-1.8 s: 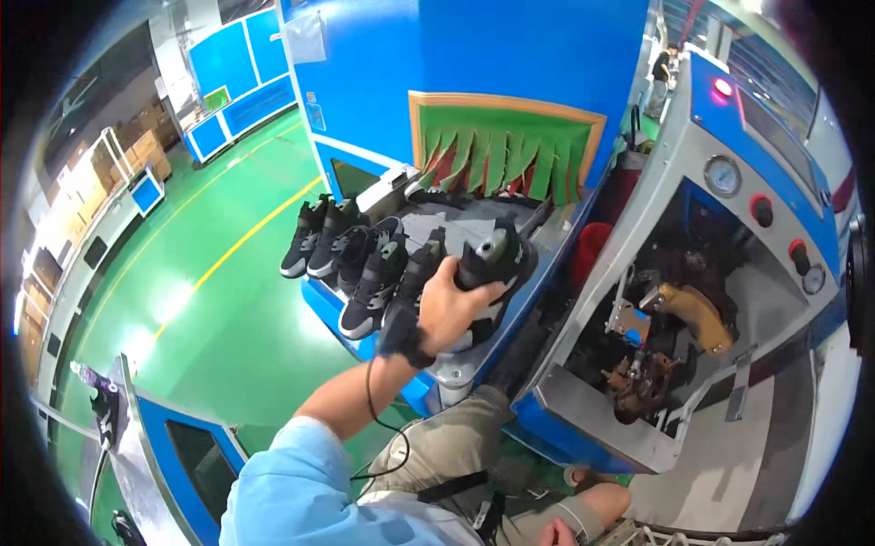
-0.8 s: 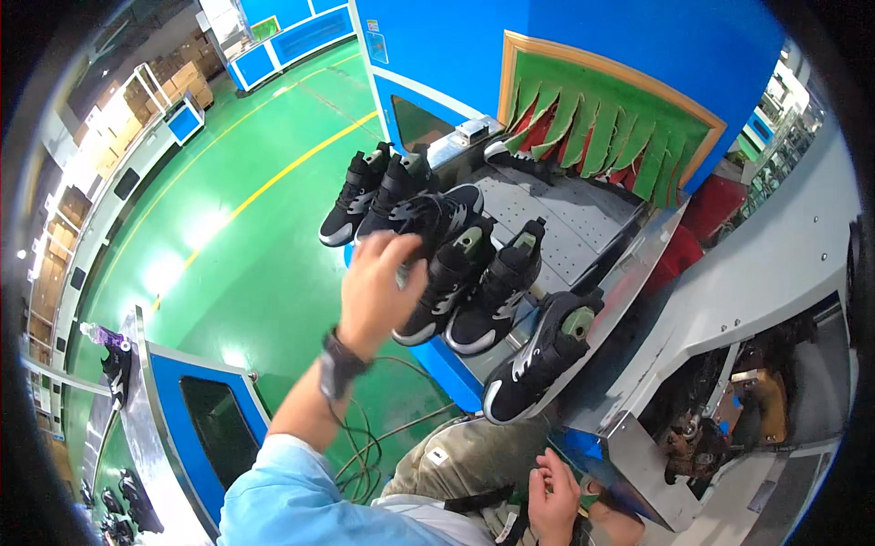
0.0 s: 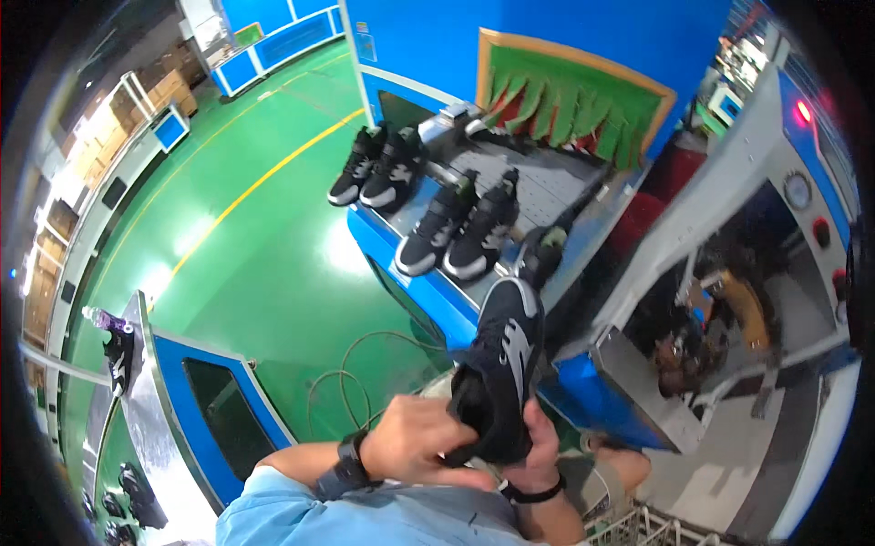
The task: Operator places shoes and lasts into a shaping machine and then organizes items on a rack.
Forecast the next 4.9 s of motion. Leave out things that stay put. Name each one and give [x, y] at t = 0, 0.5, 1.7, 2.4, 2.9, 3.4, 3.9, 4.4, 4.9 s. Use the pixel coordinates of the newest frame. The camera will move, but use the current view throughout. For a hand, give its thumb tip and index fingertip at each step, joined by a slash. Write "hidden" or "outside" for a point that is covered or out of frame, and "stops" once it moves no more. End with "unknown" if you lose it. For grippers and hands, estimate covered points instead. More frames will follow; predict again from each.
black sneaker on a green last: [539, 262] [539, 262] [539, 262] [533, 257] [577, 237] stops
black sneaker without a last: [500, 369] [483, 449] [168, 477] [168, 477] [168, 477] [168, 477] [168, 477] [168, 477] hidden
black sneaker on a green last: [436, 227] [436, 227] [436, 227] [442, 196] [444, 197] [444, 197] [449, 197] [445, 203] [443, 206]
black sneaker on a green last: [484, 229] [484, 229] [484, 229] [479, 227] [462, 238] [459, 240] [451, 243] stops
left hand: [479, 463]/[466, 434] [473, 373]/[469, 379] [168, 339]/[168, 340] [456, 251]/[453, 217] [451, 256]/[439, 218] [437, 217]/[445, 213] [454, 182]/[428, 182] [417, 184]/[432, 187] [466, 144]/[461, 146]
right hand: [538, 401]/[487, 377] [515, 431]/[465, 435] [526, 421]/[521, 413] [496, 303]/[561, 275] [558, 269]/[605, 243] [555, 266]/[605, 243] [553, 268]/[602, 243] [554, 271]/[604, 247] [552, 275]/[605, 249]

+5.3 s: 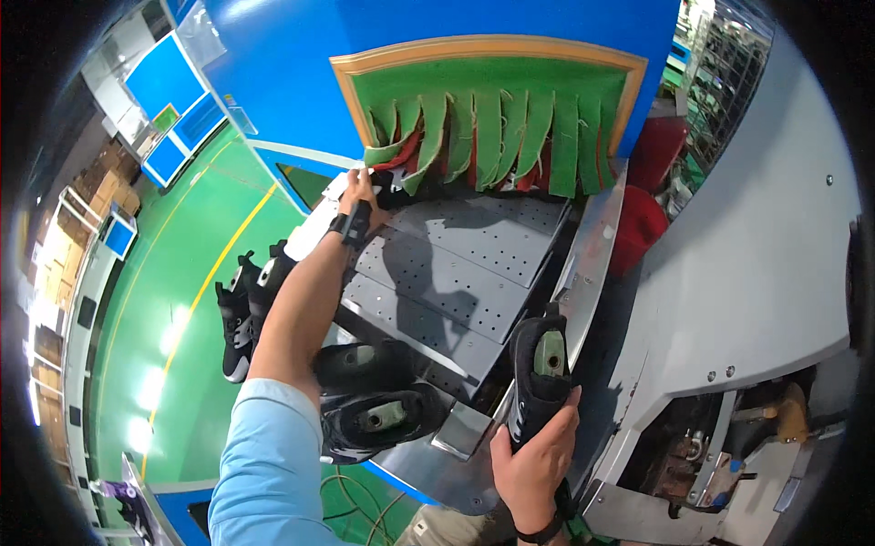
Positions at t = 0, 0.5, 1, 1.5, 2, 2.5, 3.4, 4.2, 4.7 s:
black sneaker on a green last: [539, 378] [530, 367] [539, 365] [515, 429] [521, 434] stops
black sneaker on a green last: [403, 195] [419, 224] [459, 445] stops
black sneaker on a green last: hidden hidden hidden hidden hidden hidden [415, 178] [407, 286] [314, 289]
left hand: [388, 207]/[372, 166] [402, 231]/[389, 230] [425, 480]/[435, 463] [413, 476]/[402, 465] [424, 213]/[429, 218] [432, 166]/[418, 135] [391, 195]/[381, 176] [349, 384]/[304, 276] [302, 328]/[279, 299]
right hand: [510, 430]/[580, 390] [500, 416]/[569, 379] [509, 412]/[572, 368] [499, 458]/[554, 411] [534, 542]/[528, 527] [532, 545]/[535, 536] outside/[532, 535] outside/[538, 542] outside

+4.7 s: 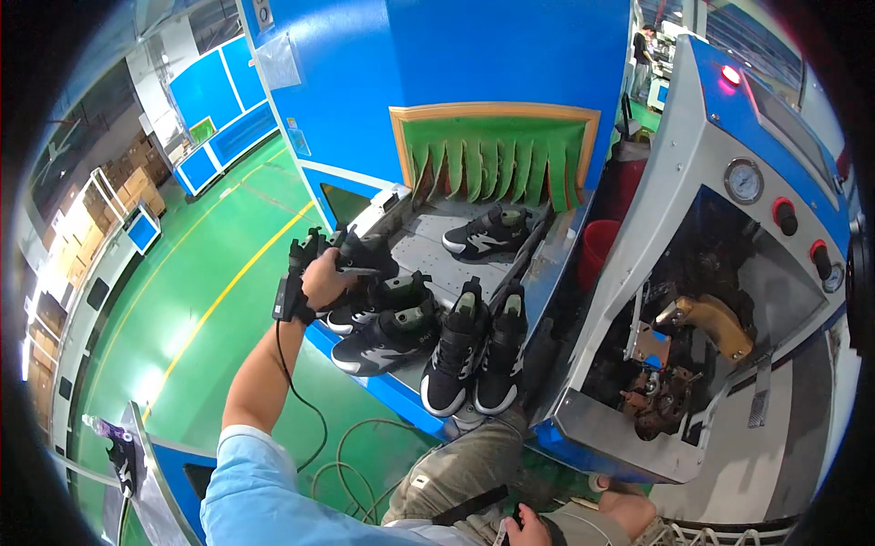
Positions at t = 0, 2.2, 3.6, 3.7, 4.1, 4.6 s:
black sneaker on a green last: [362, 259] [355, 289] stops
black sneaker on a green last: [488, 233] [488, 233] [340, 250] [340, 251] [327, 259] [334, 270]
left hand: [353, 279]/[338, 260] [310, 270]/[297, 262] [352, 269]/[335, 284] [359, 274]/[335, 275] [335, 292]/[310, 270] [364, 394]/[341, 377]
right hand: [513, 519]/[523, 505] [512, 521]/[523, 512] [510, 518]/[521, 504] [517, 524]/[531, 509] [549, 533]/[560, 520] [593, 517]/[600, 510]

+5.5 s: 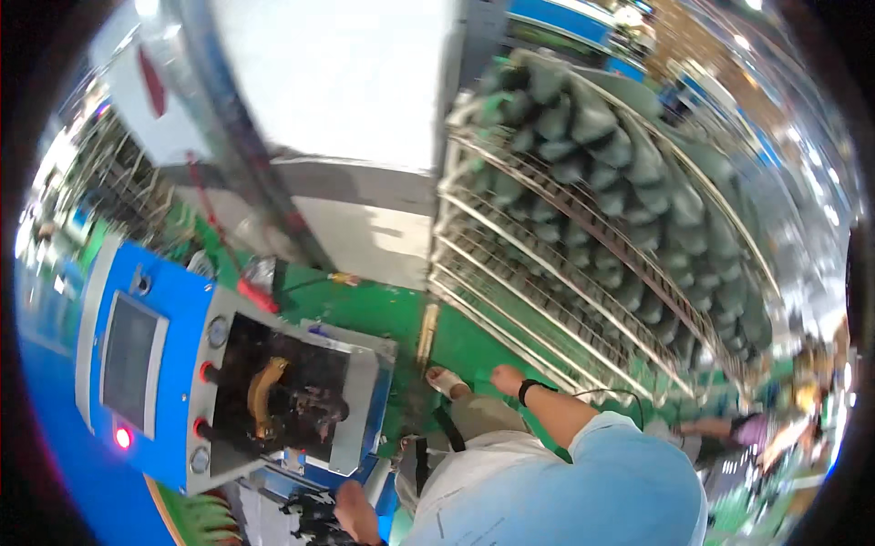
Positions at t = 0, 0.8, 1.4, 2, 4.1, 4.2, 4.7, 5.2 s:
wire rack of green shoe lasts: [602, 225] [602, 225] [630, 231] [610, 220] [654, 236] [651, 234] [644, 211] [660, 196]
left hand: [356, 484]/[355, 485] [440, 397]/[430, 390] [529, 273]/[523, 262] [552, 210]/[541, 194] [577, 248]/[568, 222] [548, 239]/[523, 219] [550, 252]/[533, 232] [651, 257]/[631, 237]
right hand: [493, 383]/[496, 387] [579, 410]/[575, 411] [705, 358]/[701, 357] [697, 372]/[696, 377] [764, 341]/[766, 345] [767, 339]/[769, 341] [758, 316]/[767, 314] [764, 274]/[770, 272]

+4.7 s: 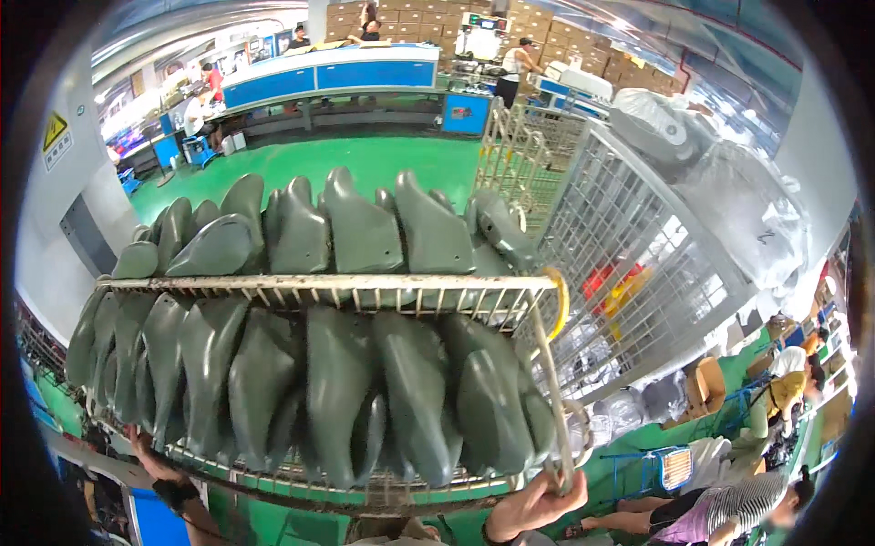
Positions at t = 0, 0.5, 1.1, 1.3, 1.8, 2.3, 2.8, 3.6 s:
wire rack of green shoe lasts: [328, 341] [339, 303] [329, 264] [339, 258] [340, 232] [310, 209] [293, 206] [280, 202]
left hand: [146, 442]/[138, 426] [202, 451]/[165, 435] [214, 429]/[189, 424] [238, 414]/[202, 414] [247, 393]/[236, 394] [223, 386]/[210, 384] [232, 449]/[213, 448] [340, 428]/[318, 442]
right hand: [554, 479]/[581, 471] [587, 375]/[609, 362] [566, 281]/[581, 271] [552, 262]/[563, 255] [522, 211]/[529, 199] [472, 150]/[474, 143] [438, 128]/[437, 125] [371, 111]/[369, 110]

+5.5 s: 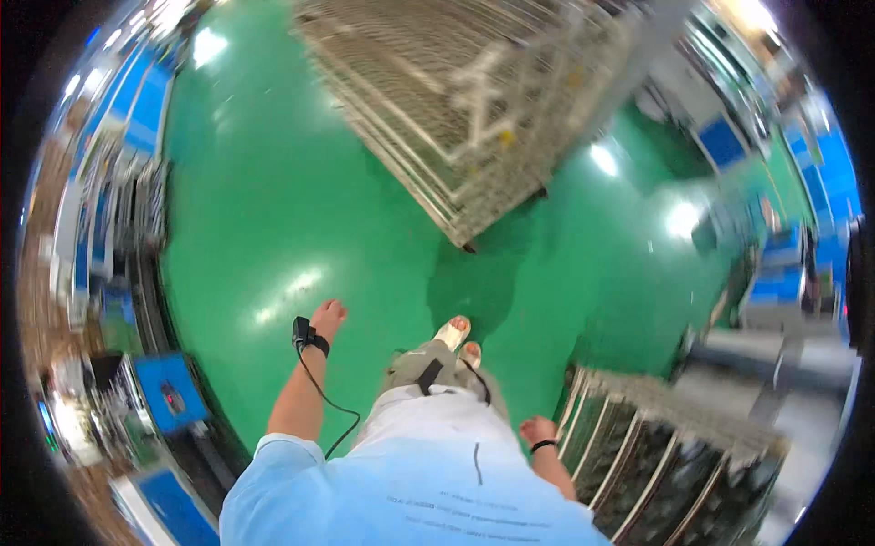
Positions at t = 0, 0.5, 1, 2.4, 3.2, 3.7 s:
empty cream wire rack: [465, 102] [465, 102] [465, 102] [423, 40] [343, 4] outside
left hand: [338, 302]/[342, 305] [374, 437]/[374, 439] [295, 326]/[297, 327] [189, 223]/[189, 228] outside outside
right hand: [533, 416]/[533, 418] [507, 323]/[508, 321] [436, 288]/[441, 284] outside/[325, 8] [247, 84]/[247, 87] [231, 115]/[238, 121]

